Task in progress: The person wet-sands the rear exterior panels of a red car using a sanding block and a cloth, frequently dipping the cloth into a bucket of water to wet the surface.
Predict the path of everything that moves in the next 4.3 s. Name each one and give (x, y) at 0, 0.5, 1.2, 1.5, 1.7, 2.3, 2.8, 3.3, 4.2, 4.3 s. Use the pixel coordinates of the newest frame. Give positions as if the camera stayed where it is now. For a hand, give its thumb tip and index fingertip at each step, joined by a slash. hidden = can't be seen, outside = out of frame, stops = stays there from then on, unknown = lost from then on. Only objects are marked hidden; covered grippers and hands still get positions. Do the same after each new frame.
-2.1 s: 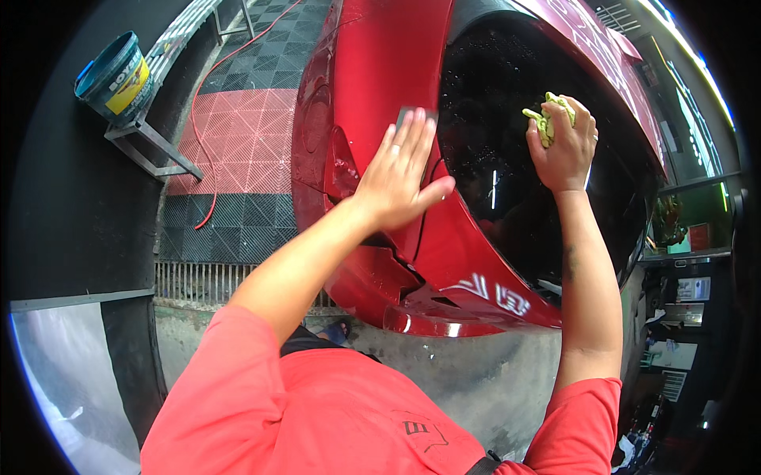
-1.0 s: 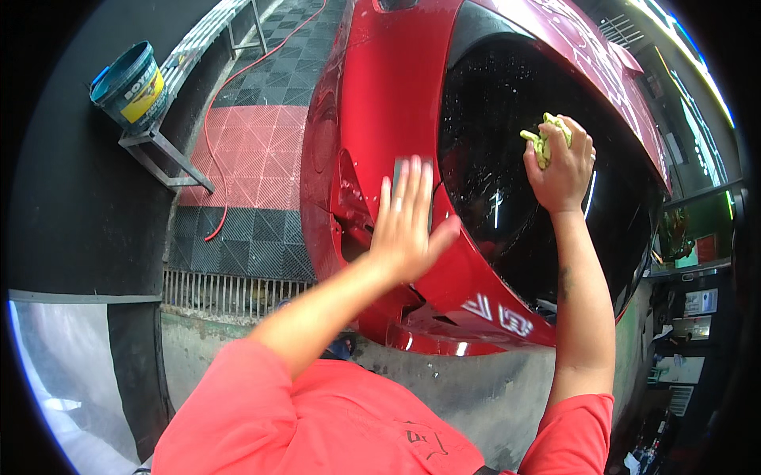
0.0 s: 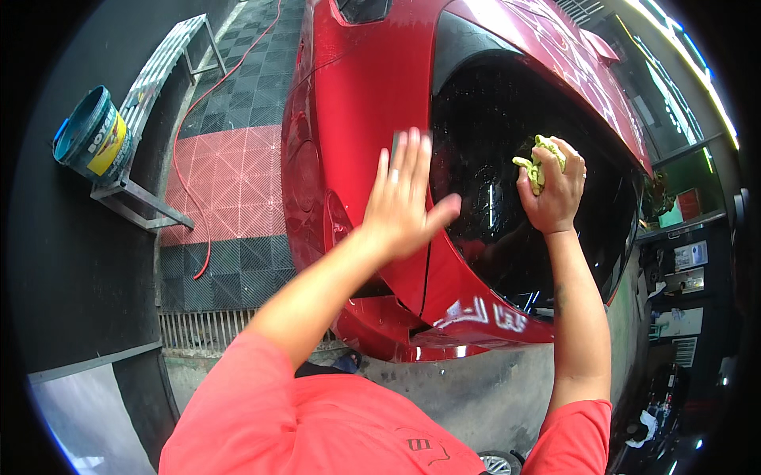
gray sandpaper pad: (410, 148) (384, 87) (403, 242) (394, 128) (414, 216) (344, 121) (352, 212) (334, 199) (398, 257) (397, 242)
yellow cloth: (540, 163) (537, 156) (541, 166) (533, 156) (544, 166) (534, 155) (534, 152) stops
left hand: (455, 205)/(422, 139) (426, 127)/(392, 88) (440, 307)/(418, 241) (444, 165)/(402, 115) (453, 275)/(426, 212) (389, 140)/(351, 112) (412, 256)/(367, 208) (404, 217)/(345, 185) (435, 320)/(410, 266) (437, 301)/(410, 246)
right hand: (525, 168)/(537, 147) (522, 165)/(532, 144) (528, 173)/(539, 153) (519, 165)/(529, 145) (530, 174)/(540, 155) (519, 161)/(528, 142) (520, 157)/(530, 138) stops

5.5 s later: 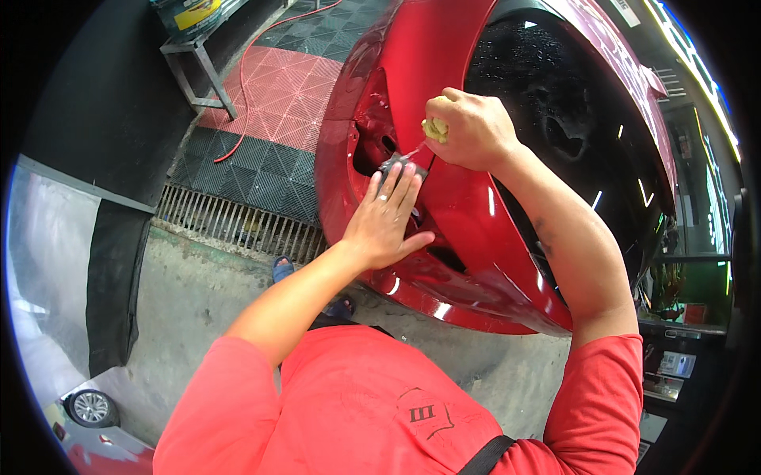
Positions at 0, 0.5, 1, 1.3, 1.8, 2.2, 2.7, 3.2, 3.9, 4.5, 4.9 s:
gray sandpaper pad: (401, 175) (385, 107) (384, 107) (411, 120) (413, 145) (417, 140) (427, 119) (387, 60) (408, 154) (400, 85) (396, 57)
yellow cloth: (438, 128) (565, 110) (560, 107) (559, 106) (566, 116) (568, 118) (568, 118) (559, 105) (565, 117) (552, 89) (467, 11)
left hand: (432, 227)/(416, 168) (432, 150)/(398, 102) (433, 159)/(398, 107) (442, 183)/(425, 124) (432, 207)/(426, 147) (431, 194)/(429, 140) (445, 167)/(443, 115) (427, 92)/(404, 63) (448, 200)/(419, 142) (430, 122)/(411, 79) (434, 85)/(409, 54)
right hand: (433, 133)/(440, 117) (552, 112)/(562, 101) (550, 110)/(558, 98) (550, 109)/(559, 98) (554, 113)/(563, 102) (553, 115)/(563, 104) (555, 118)/(564, 106) (549, 107)/(557, 95) (555, 119)/(565, 94) (538, 86)/(546, 74) (463, 12)/(473, 2)

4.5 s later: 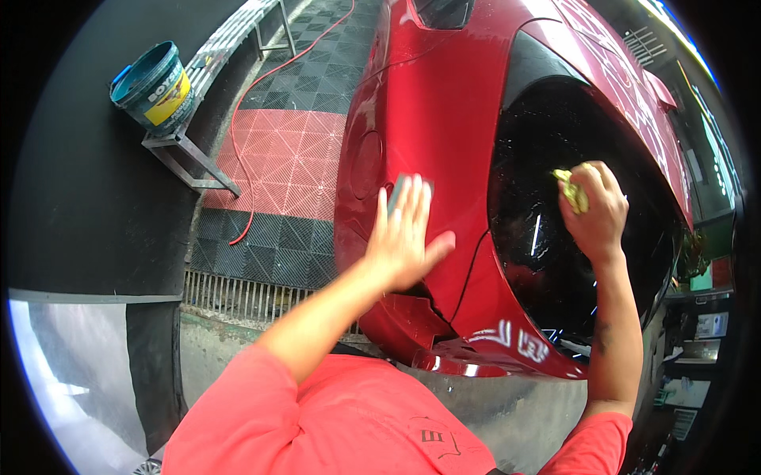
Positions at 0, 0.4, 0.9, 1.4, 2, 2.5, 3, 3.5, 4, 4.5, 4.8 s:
gray sandpaper pad: (409, 194) (397, 155) (390, 87) (384, 68) (404, 106) (411, 169) (429, 221) (433, 257) (430, 174) (433, 163) (420, 106)
yellow cloth: (574, 190) (471, 94) (569, 64) (566, 64) (571, 72) (540, 157) (565, 204) (570, 208) (563, 207) (554, 102) (533, 46)
left hand: (447, 235)/(418, 181) (445, 188)/(409, 146) (434, 115)/(402, 87) (423, 85)/(392, 66) (445, 144)/(416, 105) (455, 216)/(419, 165) (462, 277)/(440, 218) (461, 303)/(451, 245) (464, 217)/(437, 162) (464, 216)/(443, 153) (462, 147)/(432, 103)
right hand: (559, 186)/(569, 174) (466, 95)/(477, 80) (564, 64)/(567, 46) (559, 60)/(563, 44) (562, 69)/(567, 52) (529, 161)/(529, 143) (555, 211)/(563, 194) (556, 212)/(566, 195) (552, 208)/(565, 189) (542, 104)/(556, 90) (531, 53)/(538, 38)

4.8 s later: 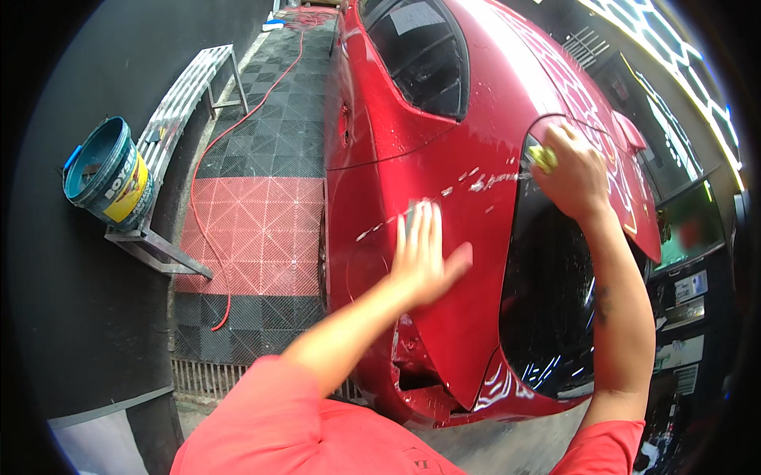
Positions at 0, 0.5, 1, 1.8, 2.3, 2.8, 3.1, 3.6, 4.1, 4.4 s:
gray sandpaper pad: (421, 216) (427, 252) (422, 207) (399, 161) (396, 232) (349, 245) (310, 222) (373, 198) (381, 208) (395, 202)
yellow cloth: (545, 157) (570, 175) (570, 171) (564, 165) (565, 168) (383, 241) (276, 231) (298, 174) (415, 110) (502, 94)
left hand: (467, 261)/(431, 209) (465, 283)/(433, 228) (451, 245)/(425, 195) (426, 197)/(410, 158) (409, 254)/(408, 225) (340, 220)/(358, 212) (273, 198)/(310, 204) (301, 143)/(333, 158) (407, 109)/(436, 116) (487, 100)/(507, 93)
right hand: (541, 164)/(552, 148) (563, 174)/(572, 154) (561, 169)/(570, 150) (557, 163)/(567, 147) (556, 164)/(567, 146) (368, 242)/(381, 219) (264, 231)/(297, 197) (371, 191)/(375, 194) (368, 206)/(389, 208) (369, 202)/(402, 189)

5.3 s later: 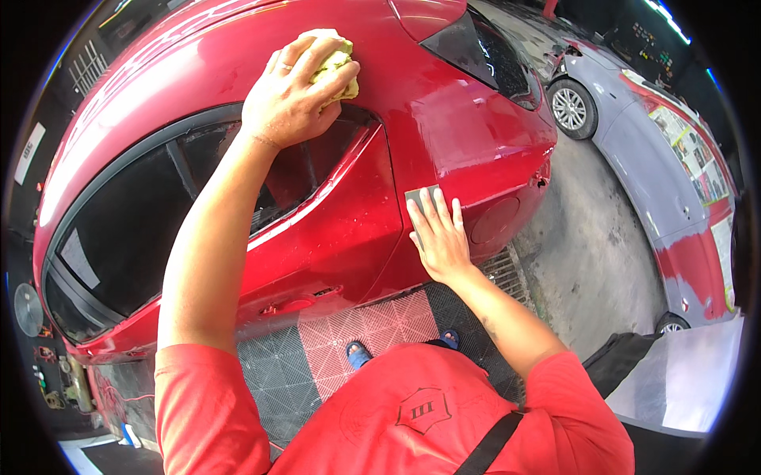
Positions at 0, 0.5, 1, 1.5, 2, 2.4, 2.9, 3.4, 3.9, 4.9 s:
gray sandpaper pad: (423, 203) (403, 124) (414, 168) (417, 171) (432, 231) (485, 303) (509, 340) (491, 293) (481, 193) (492, 186)
yellow cloth: (331, 64) (331, 62) (334, 65) (336, 59) (336, 61) (333, 64) (320, 71) (393, 83) (405, 27) (423, 40)
left hand: (326, 95)/(355, 66) (327, 96)/(357, 64) (336, 94)/(358, 63) (336, 91)/(358, 67) (334, 94)/(363, 63) (332, 98)/(357, 65) (315, 102)/(339, 68) (406, 122)/(404, 110) (415, 54)/(415, 44) (420, 55)/(432, 34)
right hand: (406, 220)/(404, 186) (389, 169)/(390, 130) (404, 204)/(403, 168) (401, 193)/(402, 157) (424, 261)/(426, 230) (486, 303)/(491, 291) (506, 340)/(513, 331) (490, 293)/(493, 282) (460, 203)/(480, 188) (458, 185)/(484, 177)

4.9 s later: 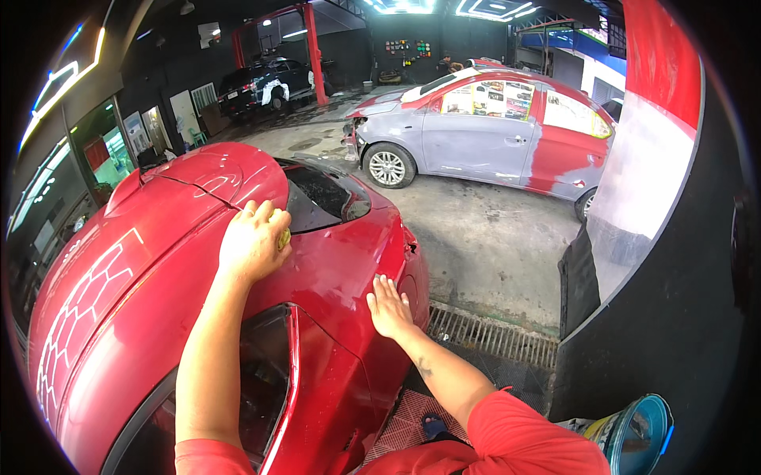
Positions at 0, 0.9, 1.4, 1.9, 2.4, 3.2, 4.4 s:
gray sandpaper pad: (383, 286) (370, 307) (355, 324) (374, 260) (366, 248) (374, 251) (521, 374)
yellow cloth: (276, 233) (264, 242) (262, 242) (273, 234) (281, 236) (282, 235) (357, 278)
left hand: (281, 245)/(278, 225) (273, 247)/(271, 231) (270, 249)/(269, 233) (277, 243)/(276, 228) (280, 246)/(278, 226) (281, 242)/(280, 224) (381, 302)/(374, 288)
right hand: (363, 306)/(374, 285) (362, 319)/(370, 295) (348, 340)/(350, 312) (353, 284)/(363, 263) (346, 266)/(357, 247) (356, 264)/(366, 249) (520, 370)/(517, 367)

